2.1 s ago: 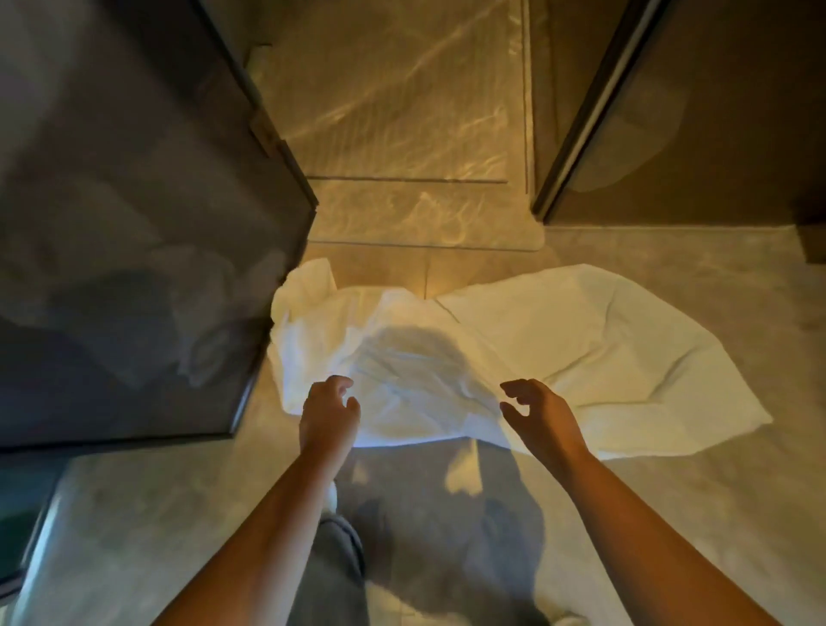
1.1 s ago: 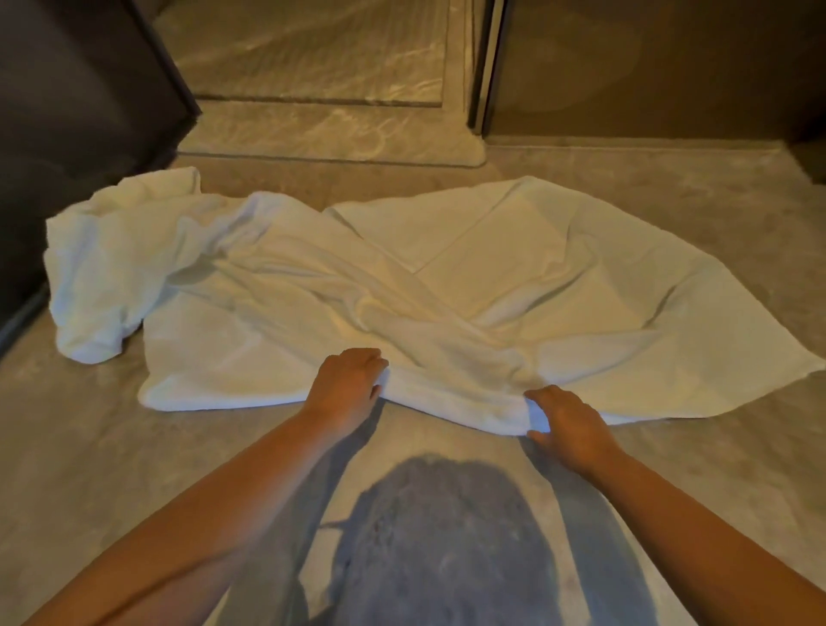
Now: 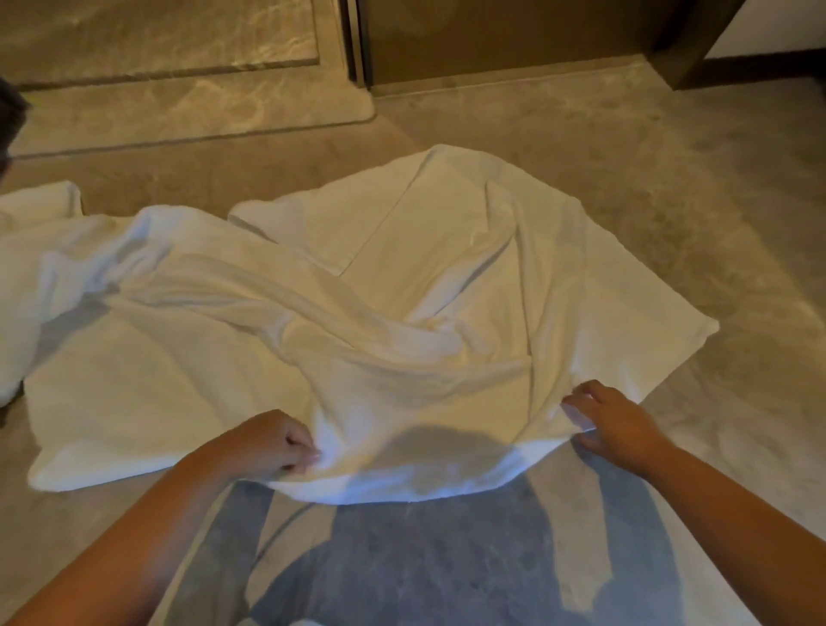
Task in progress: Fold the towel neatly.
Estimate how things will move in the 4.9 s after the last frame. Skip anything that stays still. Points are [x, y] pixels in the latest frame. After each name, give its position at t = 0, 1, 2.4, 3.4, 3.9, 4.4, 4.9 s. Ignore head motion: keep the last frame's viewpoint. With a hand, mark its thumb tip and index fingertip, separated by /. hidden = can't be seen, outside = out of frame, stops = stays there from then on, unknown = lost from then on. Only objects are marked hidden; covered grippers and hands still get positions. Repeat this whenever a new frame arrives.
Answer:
white towel: [348, 329] [366, 367] [321, 328] [337, 341] [333, 349] [339, 364] [335, 381]
left hand: [316, 456]/[299, 474] [388, 377]/[367, 330] [378, 369]/[345, 296] [378, 360]/[345, 294] [233, 334]/[185, 342] [100, 454]/[102, 456] [147, 416]/[125, 412]
right hand: [570, 432]/[559, 396] [598, 410]/[586, 393] [372, 243]/[372, 244] [366, 282]/[351, 253] [375, 305]/[366, 294] [382, 315]/[388, 304] [389, 322]/[380, 287]

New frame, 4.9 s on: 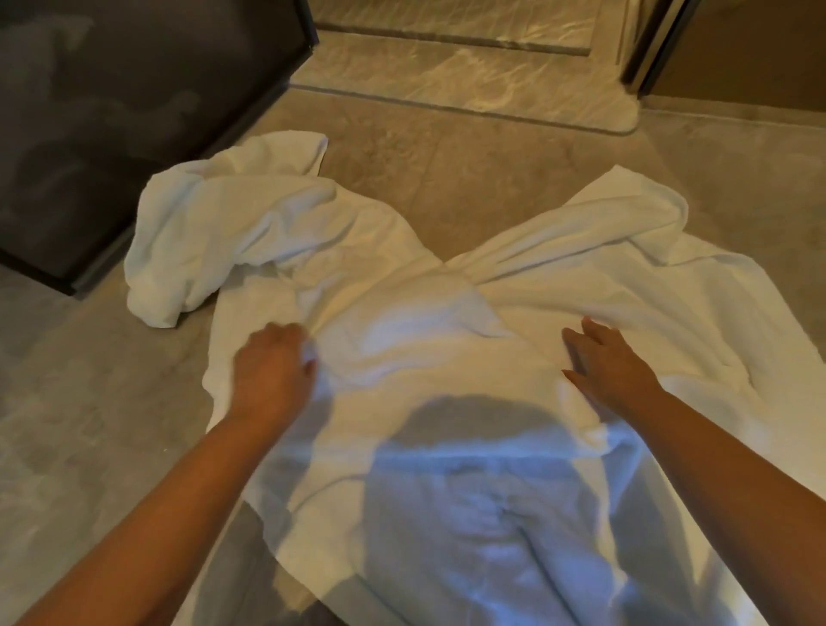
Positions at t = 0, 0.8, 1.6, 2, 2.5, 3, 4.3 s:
white towel: [465, 394] [484, 420] [442, 387] [429, 398] [409, 407] [416, 403] [386, 398]
left hand: [306, 355]/[291, 342] [274, 444]/[250, 441] [254, 300]/[239, 305] [155, 409]/[140, 416] [250, 328]/[233, 294] [302, 382]/[260, 309] [256, 336]/[233, 289]
right hand: [560, 368]/[565, 324] [627, 394]/[651, 360] [456, 334]/[458, 295] [519, 320]/[541, 285] [405, 303]/[394, 295] [423, 315]/[423, 314] [370, 379]/[373, 355]

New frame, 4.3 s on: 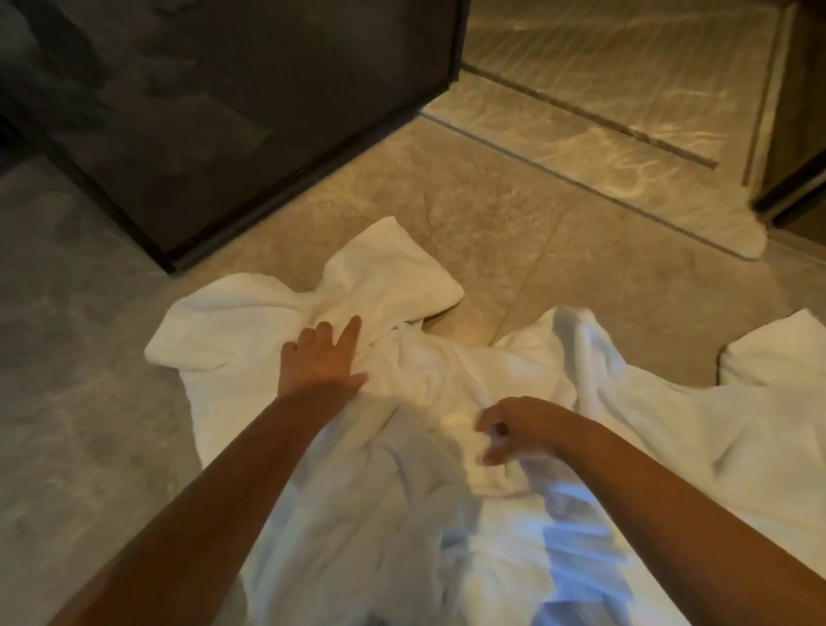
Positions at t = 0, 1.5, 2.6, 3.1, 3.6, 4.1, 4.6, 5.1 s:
white towel: [497, 484] [443, 375] [497, 433] [530, 485] [622, 549] [701, 602] [700, 599] [764, 596]
left hand: [364, 374]/[351, 316] [251, 182]/[259, 181] [486, 414]/[487, 375] [601, 453]/[589, 405] [768, 546]/[743, 497] outside/[824, 557] outside outside
right hand: [479, 456]/[475, 423] [546, 215]/[551, 222] [585, 472]/[615, 431] [797, 605]/[823, 545] outside outside outside outside

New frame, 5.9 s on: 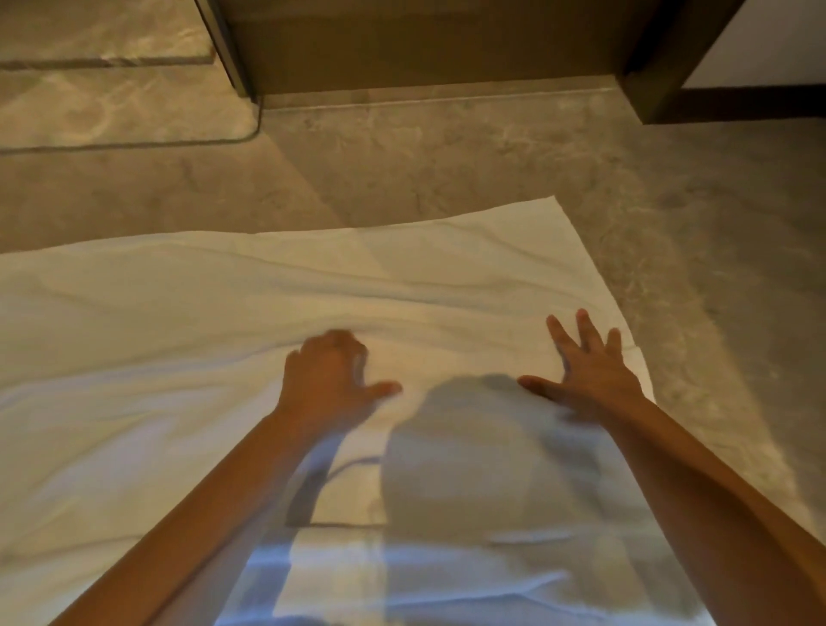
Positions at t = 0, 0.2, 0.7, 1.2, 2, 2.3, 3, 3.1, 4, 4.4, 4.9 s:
white towel: [258, 432] [268, 434] [287, 410] [278, 447] [206, 526] [264, 531] outside outside outside outside outside
left hand: [399, 388]/[367, 340] [420, 337]/[393, 285] [436, 337]/[417, 256] [440, 427]/[417, 347] outside outside outside outside outside outside outside
right hand: [519, 381]/[551, 315] [537, 394]/[574, 328] [566, 391]/[593, 327] [523, 437]/[547, 364] outside outside outside outside outside outside outside

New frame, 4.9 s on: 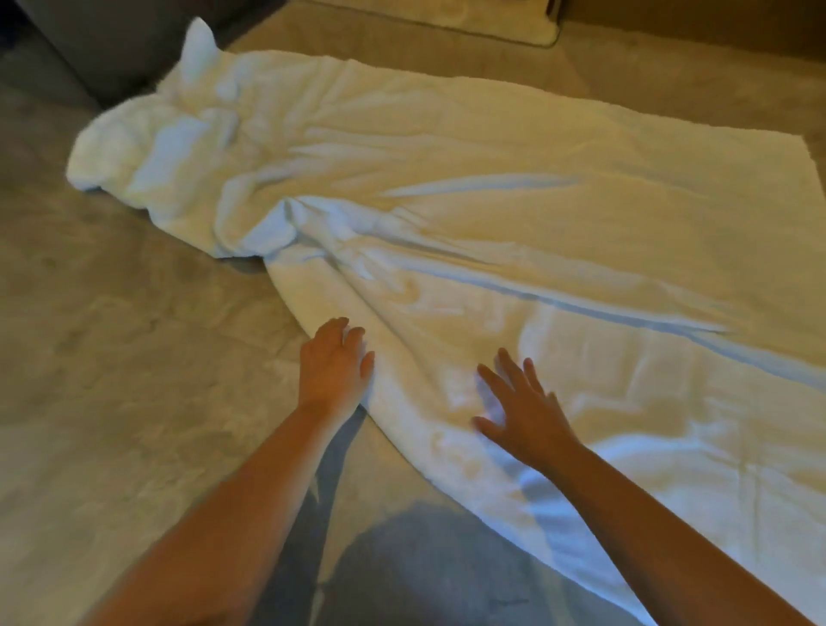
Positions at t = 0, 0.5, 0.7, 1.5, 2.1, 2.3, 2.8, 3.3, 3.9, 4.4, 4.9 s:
white towel: [484, 265] [473, 267] [471, 270] [462, 252] [460, 237] [458, 239] [461, 238] [456, 241] [441, 249] stops
left hand: [368, 349]/[357, 333] [315, 383]/[310, 377] [303, 385]/[302, 384] [271, 334]/[265, 337] [281, 296]/[298, 293] [291, 295]/[302, 290] [295, 294]/[305, 285] [241, 302]/[241, 291] [160, 354]/[170, 354] [26, 196]/[40, 192] outside
right hand: [471, 416]/[480, 359] [422, 429]/[429, 363] [417, 433]/[422, 365] [284, 359]/[297, 328] [300, 309]/[296, 309] [300, 300]/[292, 303] [305, 295]/[295, 294] [314, 283]/[305, 286] [250, 345]/[266, 319] [137, 218]/[153, 194] [121, 171]/[141, 157]

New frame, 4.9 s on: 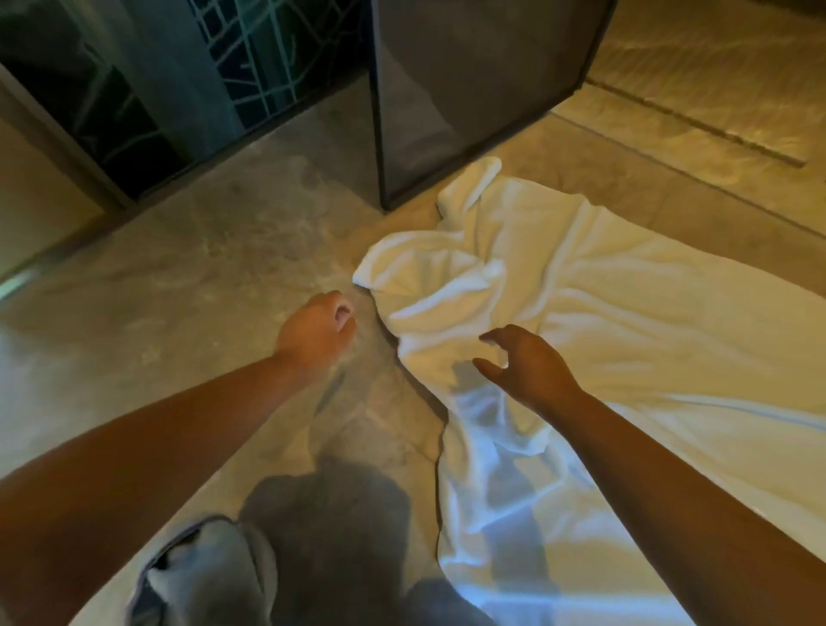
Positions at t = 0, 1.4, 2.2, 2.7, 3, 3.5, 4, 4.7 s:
white towel: [639, 413] [612, 384] [632, 405] [637, 420] [621, 402] [538, 376] [504, 380] [525, 395]
left hand: [352, 314]/[351, 311] [368, 304]/[369, 296] [451, 316]/[444, 316] [453, 314]/[449, 312] [384, 299]/[386, 294] [185, 328]/[182, 323] [124, 358]/[111, 346] [372, 463]/[383, 443]
right hand: [474, 357]/[479, 333] [457, 271]/[461, 270] [486, 340]/[500, 328] [510, 334]/[511, 333] [514, 333]/[508, 316] [397, 367]/[404, 334] [396, 410]/[394, 375] [455, 470]/[462, 454]

